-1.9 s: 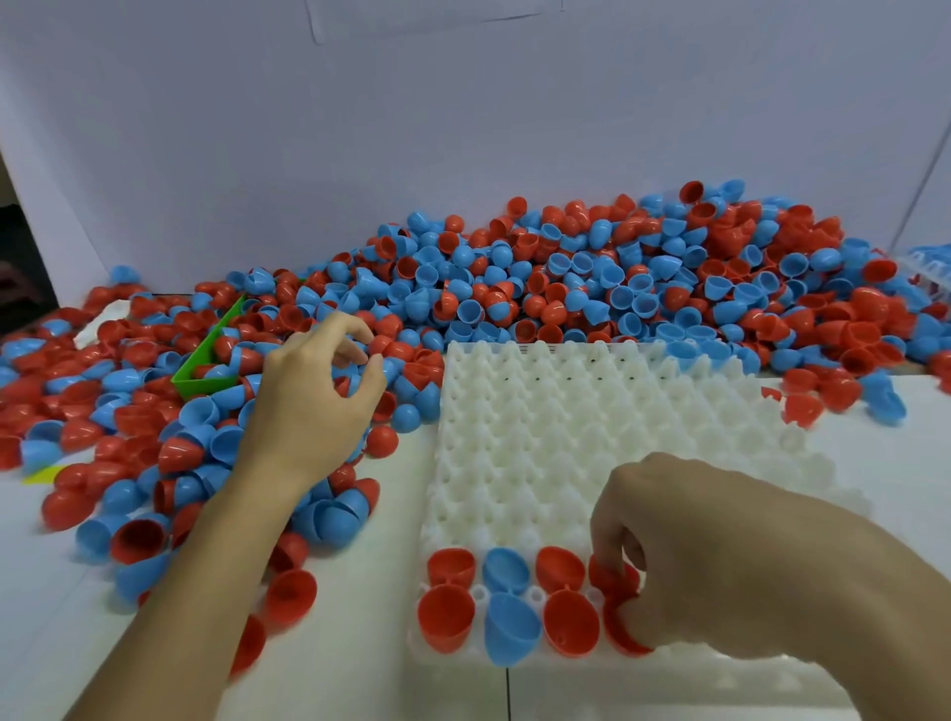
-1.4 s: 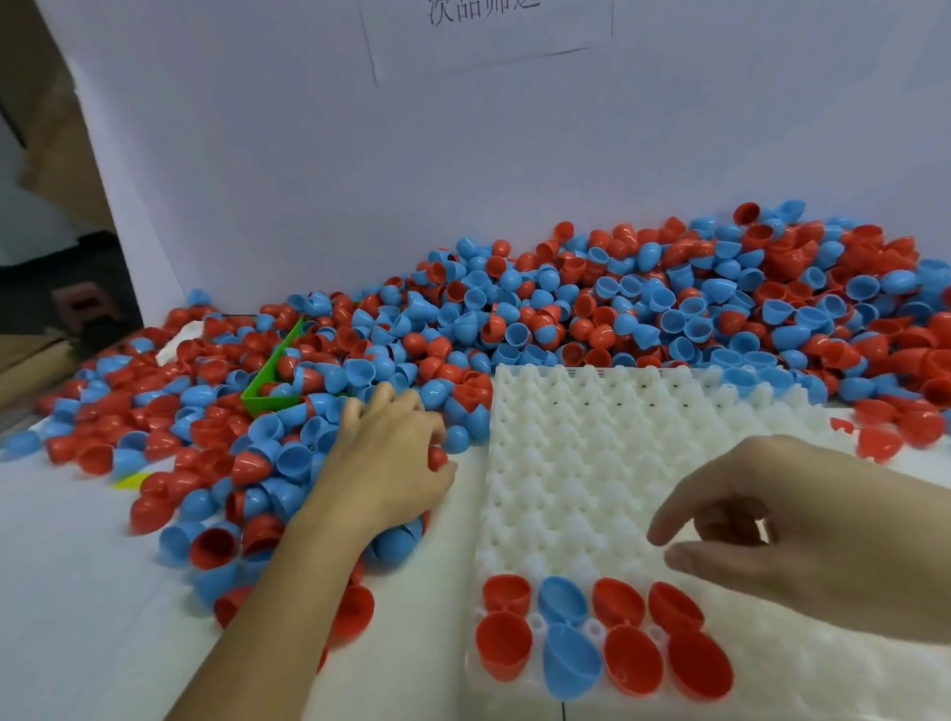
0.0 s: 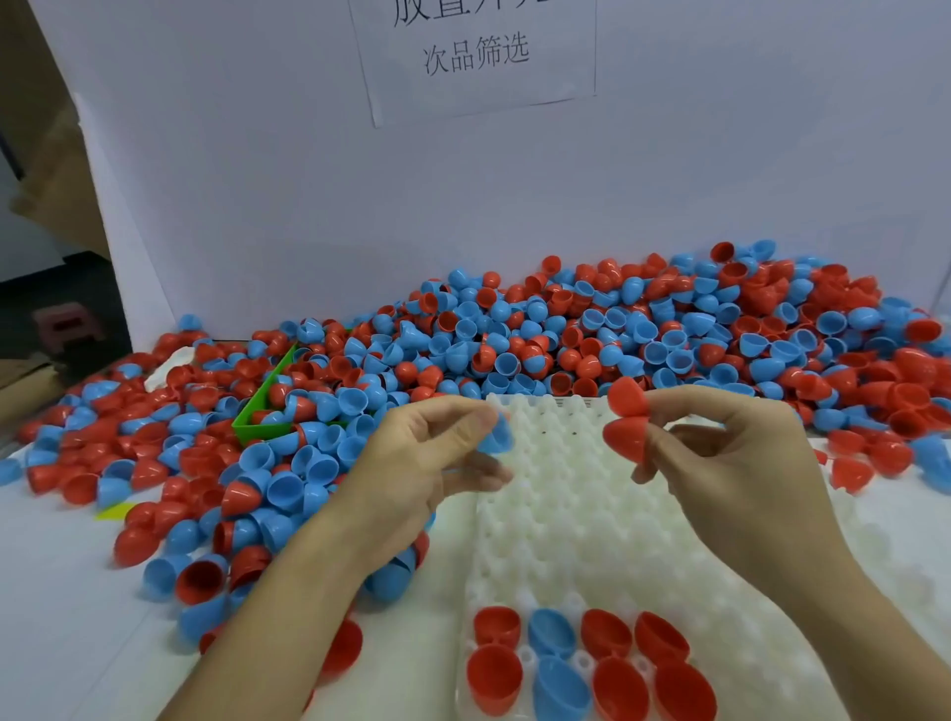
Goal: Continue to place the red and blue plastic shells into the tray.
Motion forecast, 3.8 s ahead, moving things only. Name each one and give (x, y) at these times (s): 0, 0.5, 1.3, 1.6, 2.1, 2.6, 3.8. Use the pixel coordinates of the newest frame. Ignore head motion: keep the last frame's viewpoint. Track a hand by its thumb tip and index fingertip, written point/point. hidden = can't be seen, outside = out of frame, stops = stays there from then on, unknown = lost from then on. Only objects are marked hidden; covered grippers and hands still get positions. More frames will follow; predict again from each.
red hinged plastic shell: (627, 419) (616, 439) (730, 678) stops
blue hinged plastic shell: hidden hidden hidden hidden hidden (470, 441) (589, 443)
left hand: (491, 418)/(508, 416) (414, 413)/(399, 386) (444, 427)/(451, 423) (439, 420)/(455, 421) (449, 506)/(434, 495) (471, 409)/(481, 430) (560, 460)/(584, 415)
right hand: (613, 428)/(614, 424) (608, 441)/(601, 441) (715, 667)/(720, 666) (703, 678)/(685, 635) (615, 436)/(597, 457) (616, 436)/(596, 446) (592, 449)/(578, 446)

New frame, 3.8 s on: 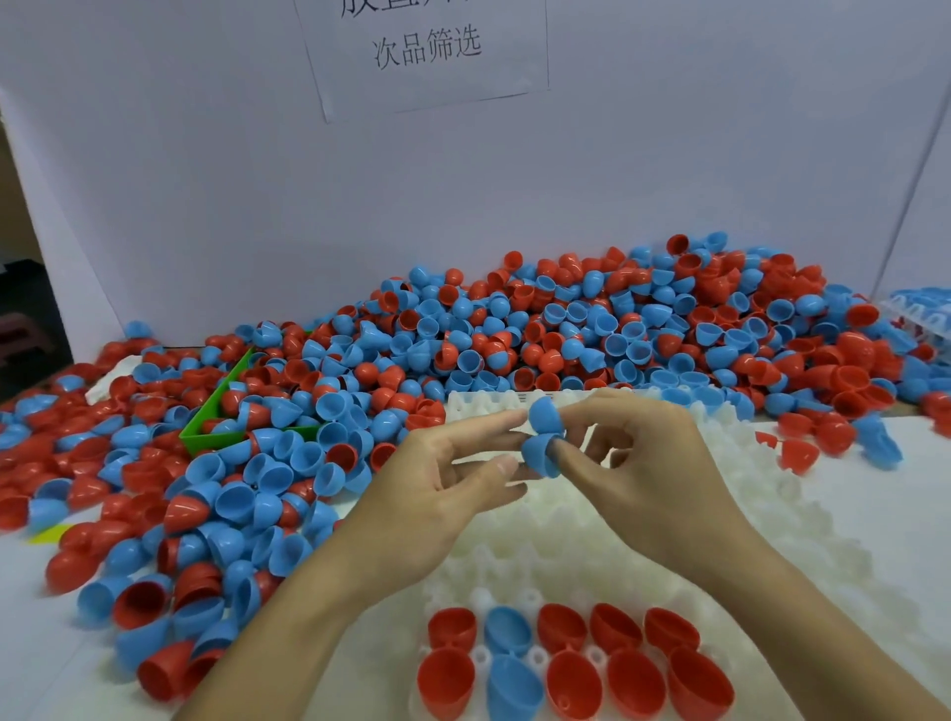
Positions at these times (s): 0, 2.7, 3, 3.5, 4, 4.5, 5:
blue hinged plastic shell: (544, 437) (741, 652) stops
left hand: (514, 456)/(536, 409) (354, 423)/(371, 414) (414, 455)/(410, 451) (432, 438)/(430, 425) (341, 316)/(327, 329) (428, 431)/(427, 408) (397, 373)/(415, 363)
right hand: (546, 442)/(531, 440) (633, 535)/(618, 525) (621, 421)/(607, 419) (636, 436)/(615, 432) (645, 441)/(615, 433) stops

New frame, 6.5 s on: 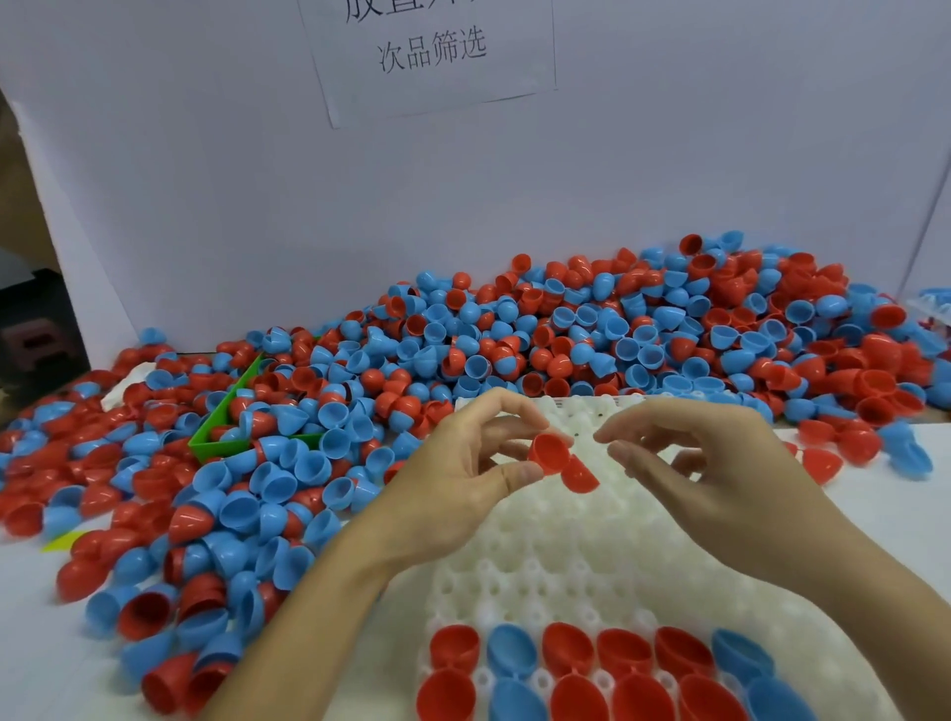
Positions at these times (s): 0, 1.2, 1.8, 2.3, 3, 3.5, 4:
red hinged plastic shell: (563, 462) (822, 681) (817, 684) (823, 698) (818, 682) stops
left hand: (541, 462)/(542, 430) (504, 439)/(505, 418) (461, 417)/(469, 402) (460, 415)/(471, 402) (462, 417)/(473, 406) stops
right hand: (609, 449)/(594, 450) (801, 688)/(789, 677) (801, 669)/(771, 647) (775, 674)/(812, 698) outside (811, 693)/(819, 703) (811, 658)/(820, 674)

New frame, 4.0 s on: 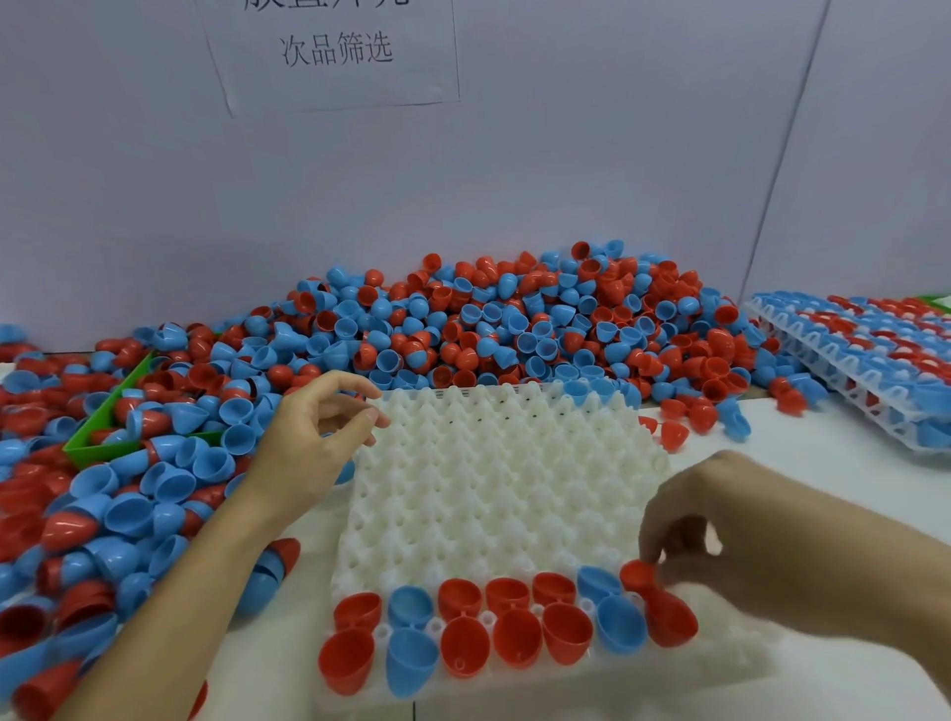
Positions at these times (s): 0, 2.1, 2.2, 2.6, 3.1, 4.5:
bunch of red and blue shells: hidden hidden hidden hidden (333, 325) (287, 330)
left hand: (369, 409)/(379, 399) (311, 406)/(313, 359) (326, 396)/(337, 343) (361, 379)/(377, 321) (327, 330)/(337, 319) (289, 323)/(304, 317)

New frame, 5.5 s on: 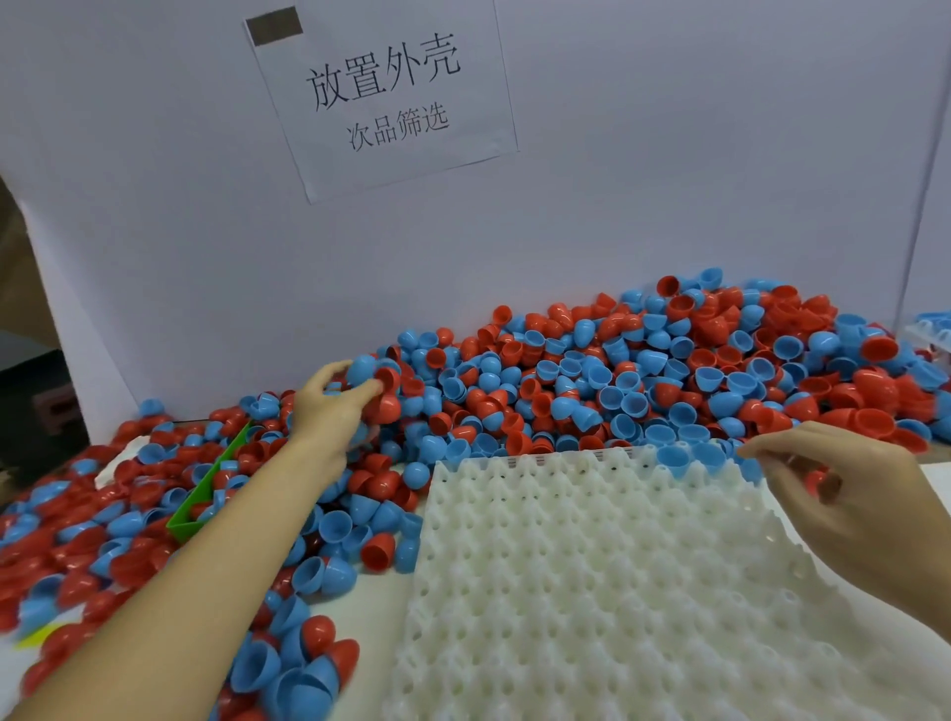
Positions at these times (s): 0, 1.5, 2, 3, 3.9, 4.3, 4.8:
bunch of red and blue shells: (371, 398) (370, 466) (349, 455) (351, 474) (328, 470) stops
red hinged plastic shell: hidden hidden hidden (355, 440) (337, 435) (339, 423) (348, 425)
left hand: (383, 377)/(367, 363) (375, 448)/(380, 419) (339, 436)/(340, 426) (345, 444)/(351, 433) (326, 441)/(349, 426) stops
right hand: (764, 479)/(737, 463) (399, 406)/(392, 406) (370, 392)/(384, 404) (375, 426)/(362, 423) (366, 428)/(347, 421) (358, 407)/(347, 396) (361, 426)/(369, 417)

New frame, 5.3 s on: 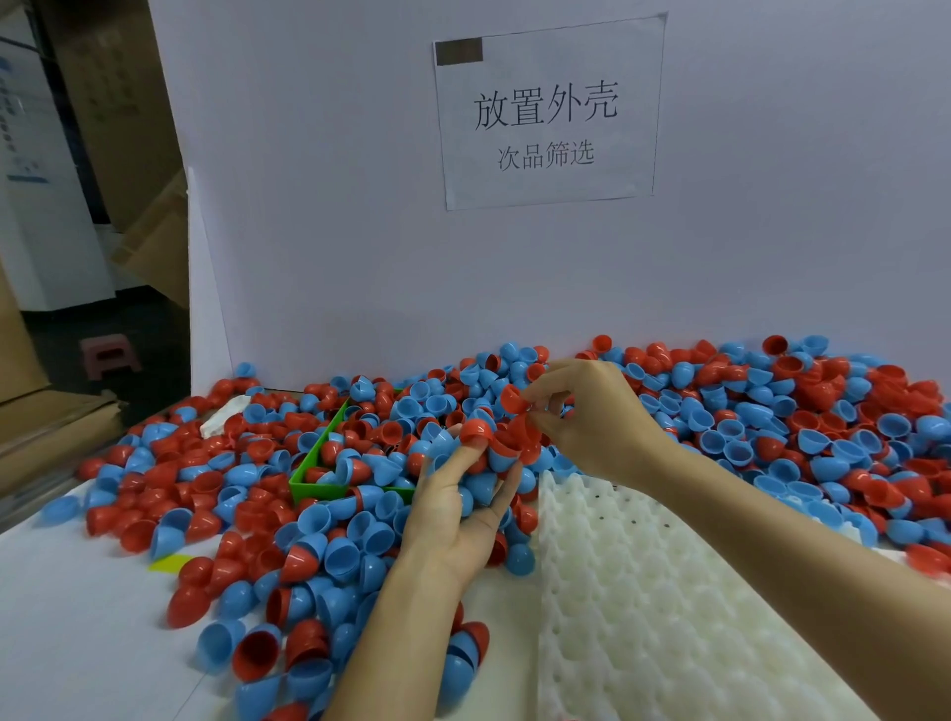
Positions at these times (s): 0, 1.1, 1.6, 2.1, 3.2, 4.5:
bunch of red and blue shells: (477, 459) hidden hidden (499, 471) (510, 466) (489, 458)
red hinged plastic shell: (519, 415) outside outside outside hidden hidden
red hinged plastic shell: hidden hidden hidden (540, 460) (562, 447) (582, 638)
right hand: (530, 412)/(511, 395) outside outside (814, 514)/(778, 503) (560, 445)/(552, 436) (574, 617)/(566, 621)

